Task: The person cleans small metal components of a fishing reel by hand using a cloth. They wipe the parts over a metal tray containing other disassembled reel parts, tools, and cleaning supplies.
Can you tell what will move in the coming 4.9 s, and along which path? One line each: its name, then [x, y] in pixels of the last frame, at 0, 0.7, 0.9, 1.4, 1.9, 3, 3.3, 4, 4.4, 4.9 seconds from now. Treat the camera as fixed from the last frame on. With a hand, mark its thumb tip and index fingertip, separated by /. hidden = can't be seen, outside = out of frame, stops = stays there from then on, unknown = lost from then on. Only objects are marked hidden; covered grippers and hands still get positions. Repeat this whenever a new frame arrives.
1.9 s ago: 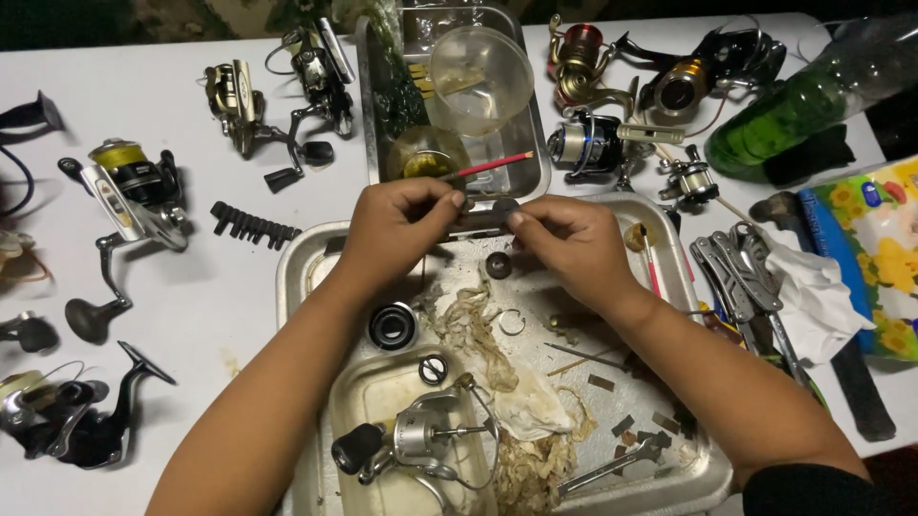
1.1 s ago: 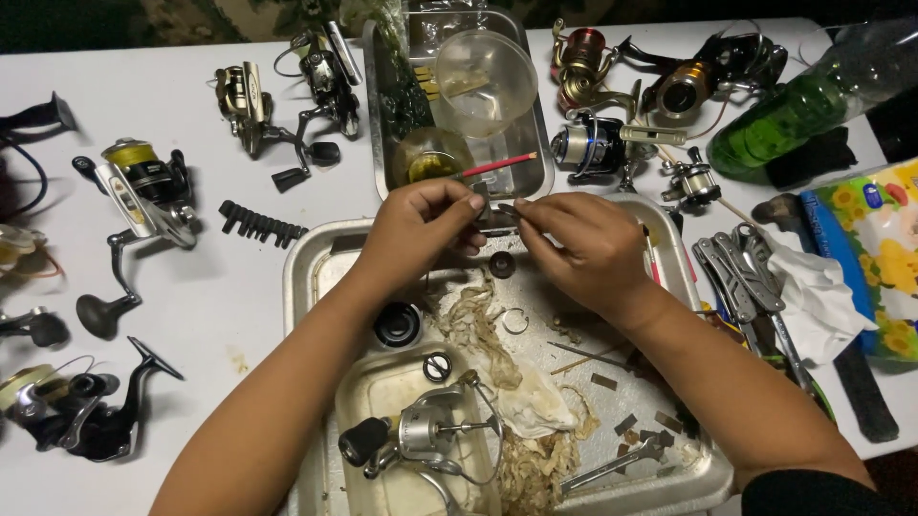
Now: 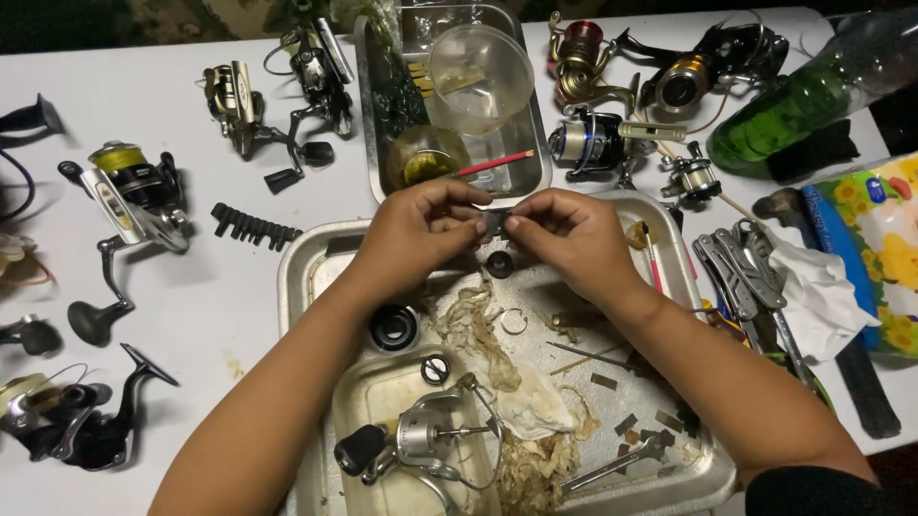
left hand: [481, 230]/[484, 195] [491, 230]/[496, 184] [489, 244]/[493, 214] [483, 227]/[491, 208] [482, 235]/[484, 216] [487, 236]/[488, 225] [483, 233]/[488, 219] [483, 231]/[488, 218] [486, 233]/[485, 222] [488, 236]/[486, 229]
right hand: [510, 223]/[510, 217] [503, 228]/[501, 218] [503, 228]/[503, 219] [505, 227]/[499, 219] [503, 228]/[498, 222] [494, 237]/[494, 238] [500, 231]/[498, 234] [503, 228]/[499, 227] [504, 225]/[497, 228] [508, 221]/[501, 231]

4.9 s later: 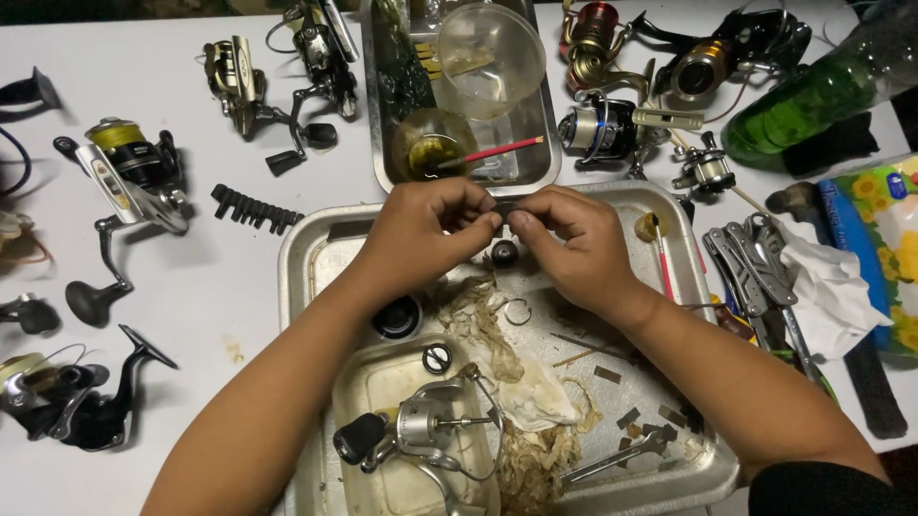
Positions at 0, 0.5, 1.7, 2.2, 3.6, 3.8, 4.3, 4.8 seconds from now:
left hand: [496, 224]/[494, 216] [485, 207]/[485, 218] [492, 223]/[491, 230] [491, 215]/[489, 225] [483, 220]/[480, 231] [483, 221]/[483, 228] [486, 226]/[482, 227] [479, 204]/[479, 215]

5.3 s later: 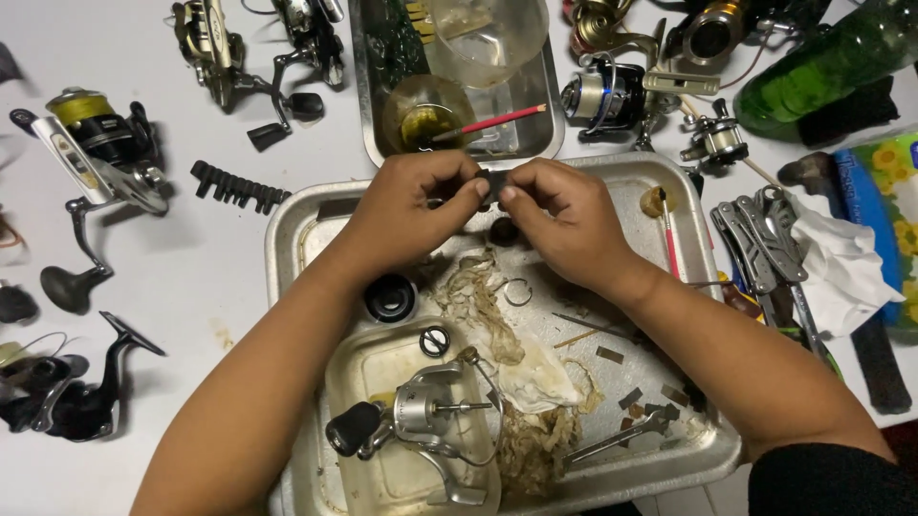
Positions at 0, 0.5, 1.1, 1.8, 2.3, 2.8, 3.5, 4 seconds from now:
left hand: [484, 185]/[479, 200] [482, 204]/[482, 185] [473, 196]/[461, 185] [483, 195]/[479, 185] [492, 181]/[515, 144] [486, 177]/[506, 135] [489, 178]/[507, 145] [488, 181]/[505, 143]
right hand: [507, 188]/[504, 200] [506, 186]/[499, 184] [502, 209]/[503, 182] [499, 203]/[495, 185] [511, 181]/[515, 168] [507, 183]/[509, 170] [499, 195]/[503, 178] [500, 192]/[509, 178]

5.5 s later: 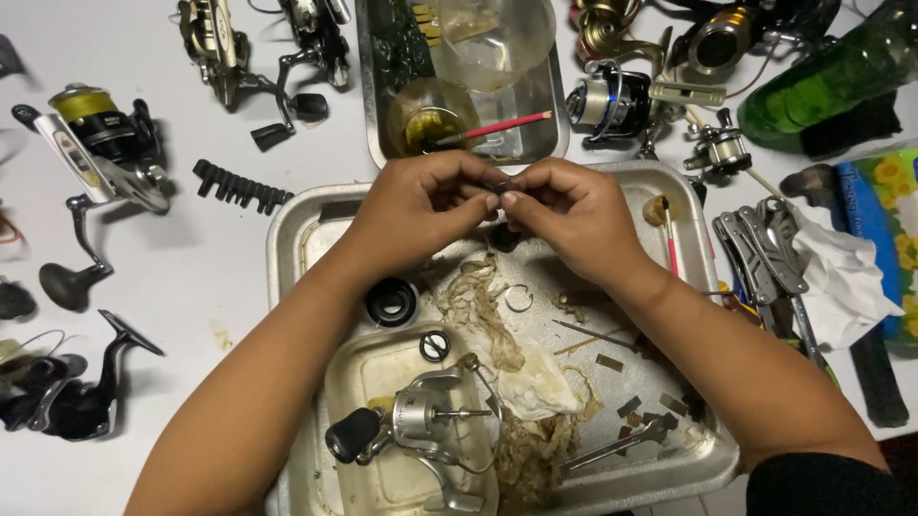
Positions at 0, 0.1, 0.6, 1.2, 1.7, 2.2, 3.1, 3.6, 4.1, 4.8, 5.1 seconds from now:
small dark gray abrasive cloth: [503, 188] [505, 188] [504, 191] [505, 182] [503, 185] [506, 185] [520, 173] [556, 140] [569, 131] [544, 156] [532, 170]
tiny metal reel part: [498, 201] [498, 200] [496, 205] [501, 202] [499, 196] [500, 200] [483, 160] [460, 145] [456, 143] [481, 144] [559, 106]
left hand: [491, 201]/[505, 180] [492, 202]/[508, 175] [492, 208]/[508, 170] [497, 204]/[509, 167] [491, 197]/[501, 174] [495, 205]/[507, 180] [473, 160]/[490, 156] [454, 144]/[469, 139] [451, 144]/[465, 138] [480, 150]/[498, 139] [550, 103]/[570, 76]
right hand: [507, 202]/[506, 192] [509, 198]/[504, 197] [507, 202]/[508, 194] [509, 191]/[503, 189] [512, 186]/[502, 186] [509, 191]/[506, 189] [526, 178]/[524, 161] [563, 146]/[560, 128] [582, 130]/[574, 119] [549, 159]/[546, 142] [538, 174]/[531, 167]

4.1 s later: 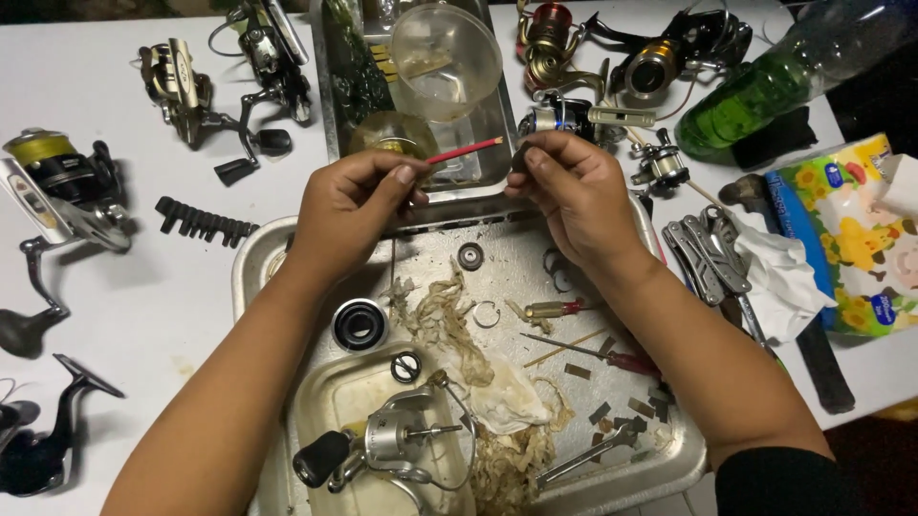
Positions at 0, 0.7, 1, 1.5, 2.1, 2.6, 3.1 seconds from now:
small dark gray abrasive cloth: [521, 155] [498, 179] [487, 193] [490, 189] [492, 183] stops
tiny metal reel part: [415, 171] [433, 170] [500, 134] [479, 187] hidden hidden hidden
left hand: [409, 171]/[423, 165] [433, 175]/[450, 165] [491, 132]/[508, 106] [470, 197]/[486, 172] [403, 121]/[435, 124] [392, 114]/[423, 121] [384, 115]/[421, 123]
right hand: [532, 154]/[525, 144] [503, 181]/[499, 166] [493, 195]/[486, 189] [485, 201]/[490, 184] [500, 181]/[502, 165] [500, 185]/[504, 159] [494, 189]/[493, 173]

